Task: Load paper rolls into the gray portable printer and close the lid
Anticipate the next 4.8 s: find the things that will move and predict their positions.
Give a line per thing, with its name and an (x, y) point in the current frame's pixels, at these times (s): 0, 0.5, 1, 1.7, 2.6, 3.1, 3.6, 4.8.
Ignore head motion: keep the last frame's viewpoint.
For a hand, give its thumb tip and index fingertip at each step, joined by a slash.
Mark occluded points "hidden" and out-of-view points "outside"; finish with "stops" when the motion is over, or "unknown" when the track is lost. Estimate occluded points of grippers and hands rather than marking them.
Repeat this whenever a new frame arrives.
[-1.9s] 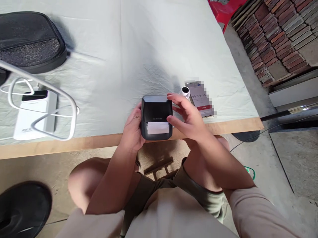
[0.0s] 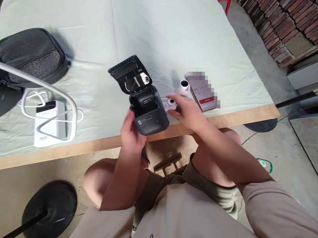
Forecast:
gray portable printer: (149, 111) (152, 111) (159, 114) (160, 115) (158, 119) (159, 119) (155, 117) (153, 112)
paper roll with wide black core: (183, 88) (181, 88) (184, 91) (160, 109) (158, 131) (162, 131) (155, 127) (191, 75)
left hand: (133, 106)/(139, 103) (136, 108)/(142, 103) (151, 109)/(150, 101) (152, 109)/(150, 102) (148, 115)/(153, 109) (139, 107)/(153, 105) (145, 106)/(149, 107) (136, 102)/(147, 102)
right hand: (169, 110)/(167, 100) (179, 93)/(172, 82) (182, 100)/(174, 86) (164, 108)/(158, 109) (158, 120)/(157, 103) (165, 110)/(158, 106) (160, 108)/(159, 97) (183, 86)/(184, 71)

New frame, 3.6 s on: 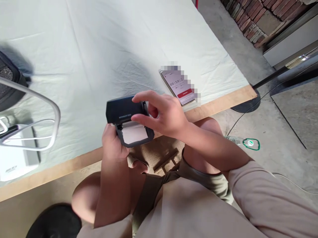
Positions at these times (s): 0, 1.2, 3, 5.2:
gray portable printer: (131, 124) (128, 119) (131, 122) (138, 120)
paper roll with narrow core: (153, 106) (153, 106) (131, 125) (140, 121)
paper roll with wide black core: (134, 133) (163, 71) (155, 78) (155, 78)
left hand: (119, 113)/(124, 113) (105, 112)/(119, 110) (133, 124)/(127, 111) (129, 114)/(131, 102)
right hand: (131, 114)/(129, 102) (156, 84)/(153, 69) (143, 132)/(144, 128) (142, 107)/(142, 102)

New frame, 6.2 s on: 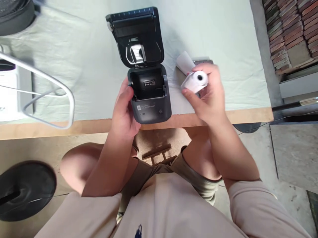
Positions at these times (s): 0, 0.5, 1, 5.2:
gray portable printer: (149, 93) (148, 99) (154, 96) (184, 99)
paper roll with narrow core: (174, 98) (180, 92) stops
paper roll with wide black core: (185, 63) (184, 67) (210, 65) (184, 123)
left hand: (131, 82)/(139, 78) (132, 83)/(140, 76) (140, 83)/(146, 76) unknown

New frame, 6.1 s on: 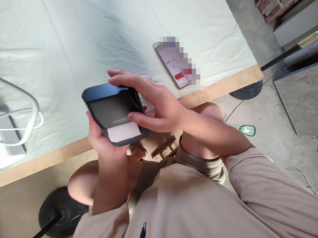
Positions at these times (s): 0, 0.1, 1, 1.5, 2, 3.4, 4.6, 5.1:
gray portable printer: (117, 114) (117, 114) hidden hidden (121, 107) (118, 107) hidden (125, 114)
paper roll with narrow core: hidden hidden (147, 87) (147, 87) (147, 87) (140, 80) (117, 116) (126, 123)
paper roll with wide black core: (125, 131) (125, 132) (131, 120) (135, 114) hidden (146, 62) stops

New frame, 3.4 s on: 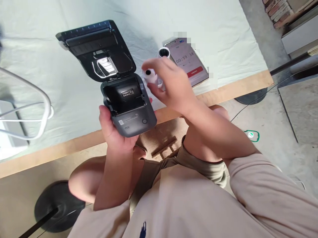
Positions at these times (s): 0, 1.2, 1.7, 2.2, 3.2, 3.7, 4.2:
gray portable printer: (128, 104) hidden (137, 111) (138, 111) (145, 109) (148, 110) (135, 104)
paper roll with narrow core: (152, 77) (131, 112) (136, 121) (139, 126) (145, 108) (151, 113) (175, 70)
right hand: (157, 82)/(143, 69) (142, 124)/(143, 120) (144, 105)/(135, 87) (141, 112)/(132, 91) (163, 79)/(170, 86) (158, 111)/(141, 97) (163, 83)/(160, 68)

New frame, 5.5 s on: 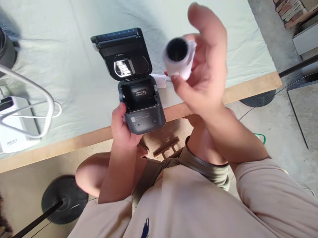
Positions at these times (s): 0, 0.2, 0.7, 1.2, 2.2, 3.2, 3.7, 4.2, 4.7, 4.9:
gray portable printer: (142, 104) (146, 106) (146, 106) (147, 108) (145, 109) (146, 106) (156, 111) (144, 106) (138, 108) (137, 108)
paper roll with wide black core: (179, 58) (149, 94) (147, 105) (149, 114) (148, 124) (146, 104) (160, 112) (190, 47) (167, 71) (170, 62)
left hand: (123, 96)/(142, 89) (131, 99)/(144, 93) (132, 99)/(143, 97) (151, 116)/(146, 97) (125, 97)/(151, 92) (126, 97)/(141, 96) (147, 105)/(150, 97) (123, 101)/(140, 96) (113, 108)/(134, 98) (112, 107)/(134, 95)
right hand: (175, 78)/(172, 33) (165, 96)/(142, 91) (153, 107)/(151, 108) (172, 81)/(168, 38) (153, 105)/(144, 86) (176, 65)/(177, 71) (168, 106)/(157, 99) (185, 63)/(184, 45) (162, 80)/(154, 64) (156, 85)/(153, 78)

